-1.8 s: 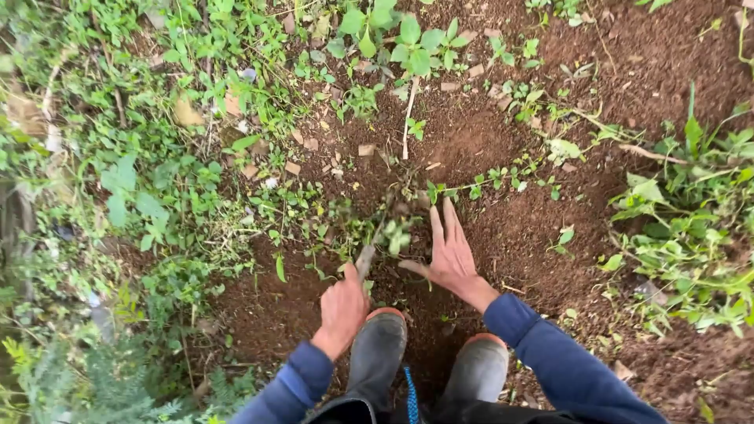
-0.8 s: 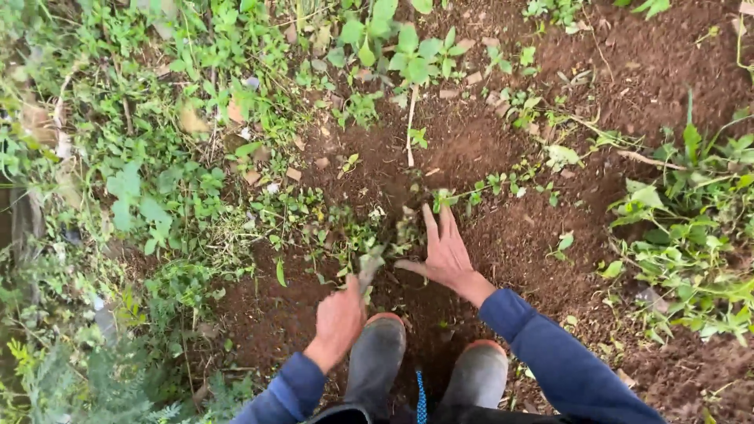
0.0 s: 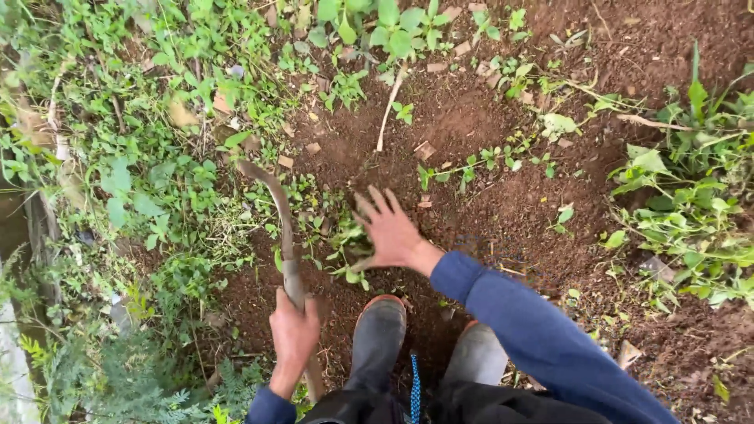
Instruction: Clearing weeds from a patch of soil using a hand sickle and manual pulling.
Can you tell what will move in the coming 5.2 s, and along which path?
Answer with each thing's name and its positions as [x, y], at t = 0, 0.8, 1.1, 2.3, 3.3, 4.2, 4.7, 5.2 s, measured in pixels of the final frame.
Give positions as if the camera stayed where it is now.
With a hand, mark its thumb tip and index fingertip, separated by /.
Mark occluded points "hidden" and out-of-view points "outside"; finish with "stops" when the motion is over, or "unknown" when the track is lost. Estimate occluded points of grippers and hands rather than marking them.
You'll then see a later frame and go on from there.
curved hand sickle: [286, 236] [337, 217] [363, 207] [436, 187] [484, 212] [482, 194] [501, 149] [469, 122]
handful of leafy weeds: [348, 239] [614, 230] [745, 161] hidden hidden hidden hidden hidden
left hand: [310, 301]/[305, 302] [346, 277]/[331, 280] [362, 253]/[354, 252] [426, 240]/[421, 237] [457, 233]/[433, 231] [459, 217]/[432, 228] [477, 169]/[445, 186] [448, 151]/[422, 176]
right hand: [350, 275]/[351, 211] [662, 246]/[645, 231] [639, 240]/[690, 199] [566, 247]/[555, 229] [580, 229]/[594, 206] [593, 224]/[594, 201] stops

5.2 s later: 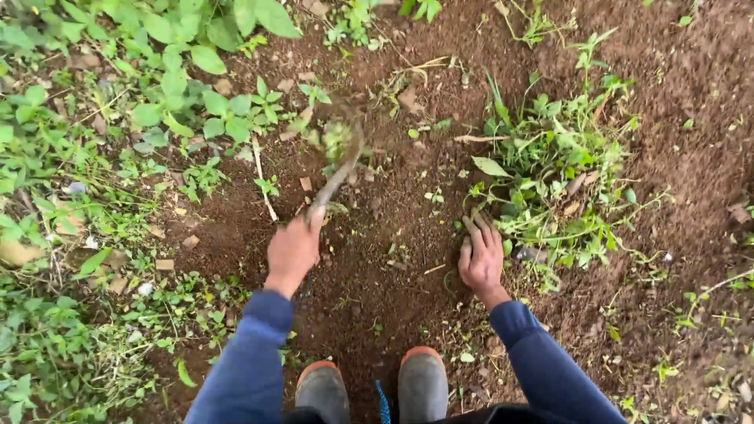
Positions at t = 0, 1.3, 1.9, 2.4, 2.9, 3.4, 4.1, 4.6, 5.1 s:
curved hand sickle: [336, 180] [351, 261] [277, 331] [290, 327] [302, 324] [317, 324] [314, 322] [308, 334] [284, 326]
small clump of weed sprigs: [335, 141] [335, 141] [281, 134] [303, 223] [476, 183] hidden hidden hidden hidden
left hand: [324, 213]/[312, 240] [326, 312]/[326, 318] [267, 389]/[269, 392] unknown
right hand: [469, 237]/[464, 219] [412, 236]/[431, 200] [271, 155]/[276, 116] [296, 244]/[291, 220] [461, 201]/[467, 179] [381, 185]/[361, 162] [396, 188]/[408, 188] [443, 214]/[434, 216] [434, 164]/[458, 143]

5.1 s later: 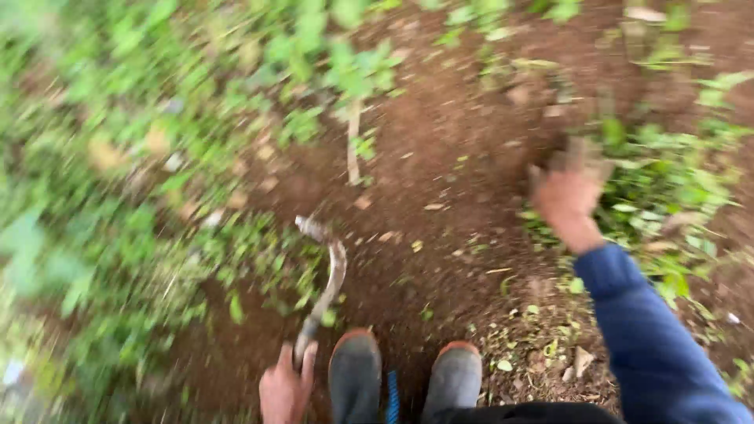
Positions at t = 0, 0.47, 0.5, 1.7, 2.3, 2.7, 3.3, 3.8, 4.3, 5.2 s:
curved hand sickle: [331, 289] [273, 319] [268, 320] [320, 322] [315, 288] [321, 289] [323, 332] [308, 294] [298, 259] [272, 304]
left hand: [314, 351]/[294, 362] [283, 382]/[270, 390] [285, 383]/[272, 392] [299, 365]/[285, 368] [303, 325]/[292, 335] [303, 330]/[297, 337] [304, 379]/[291, 391] [298, 333]/[287, 350] [287, 303]/[284, 322] [270, 359]/[268, 344]
right hand: [530, 167]/[556, 154] [353, 321]/[331, 291] [350, 339]/[322, 313] [406, 315]/[401, 288] [404, 309]/[400, 283] [404, 314]/[401, 284] [406, 311]/[403, 283] [404, 311]/[400, 284] [407, 311]/[408, 283] [406, 311]/[402, 283]

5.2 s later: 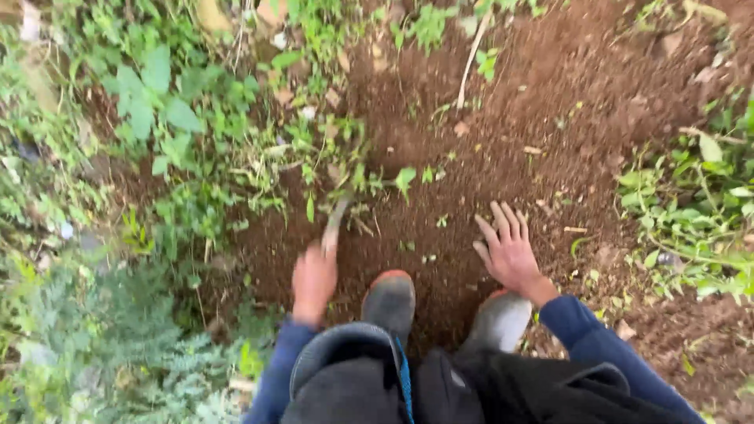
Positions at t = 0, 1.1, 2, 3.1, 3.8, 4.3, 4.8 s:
curved hand sickle: [339, 210] [388, 236] [404, 207] [396, 172] [266, 208] stops
bunch of thin weed stems: hidden [355, 174] [355, 174] [355, 174] [355, 174] [356, 196] [397, 190]
left hand: [329, 260]/[329, 246] [360, 282]/[343, 292] [381, 241]/[364, 257] [370, 215]/[362, 216] [279, 261]/[274, 274] [278, 251]/[257, 257] [277, 250]/[259, 258]
right hand: [473, 244]/[477, 216] [471, 243]/[474, 213] [472, 244]/[478, 214] [475, 245]/[480, 213] [434, 172]/[415, 138] [294, 224]/[319, 164] [358, 199]/[360, 165]

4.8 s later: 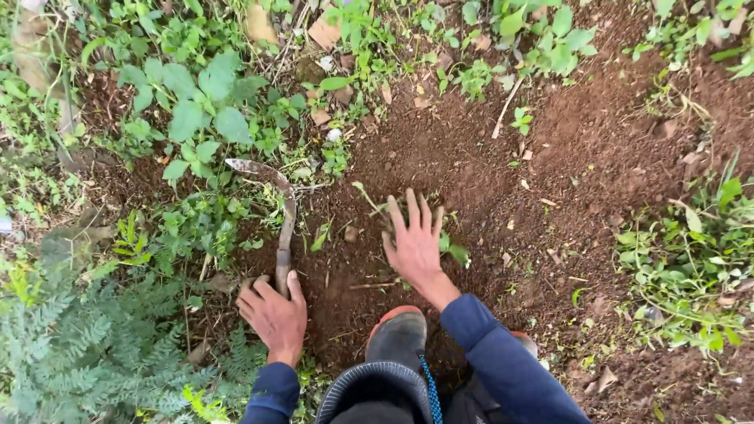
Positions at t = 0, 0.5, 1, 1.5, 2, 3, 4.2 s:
bunch of thin weed stems: [415, 224] [416, 225] [428, 223] [448, 268] outside hidden hidden
left hand: [291, 275]/[267, 282] [290, 275]/[267, 281] [293, 278]/[264, 267] [305, 276]/[280, 274] [315, 275]/[288, 276] [298, 278]/[270, 273] [297, 276]/[271, 272]
right hand: [383, 230]/[391, 196] [392, 249]/[368, 235] [386, 263]/[395, 197] [447, 274]/[449, 249] [689, 266]/outside [433, 275]/[397, 264] [534, 245]/[527, 249]

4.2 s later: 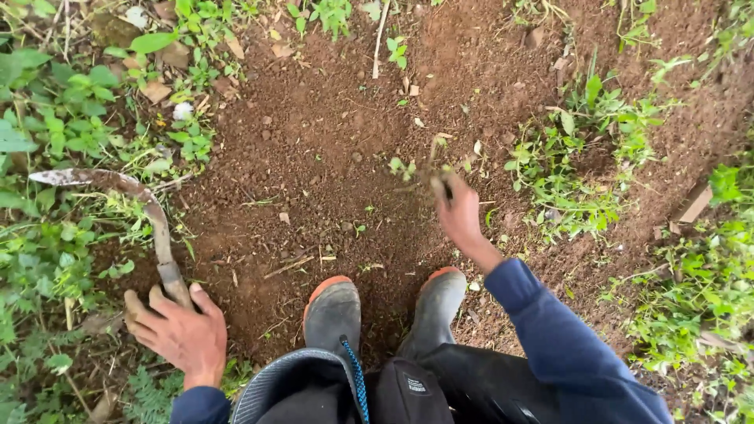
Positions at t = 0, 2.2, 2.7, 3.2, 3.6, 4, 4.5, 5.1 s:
curved hand sickle: [158, 226] [158, 226] [158, 226] [173, 243] [82, 340] [206, 302] [152, 283] [131, 301]
right hand: [436, 180]/[432, 187] [546, 202]/[528, 178] [343, 189]/[339, 156] [345, 204]/[332, 159] [344, 205]/[332, 161] [345, 197]/[334, 163] [349, 203]/[323, 166] [350, 204]/[328, 167]

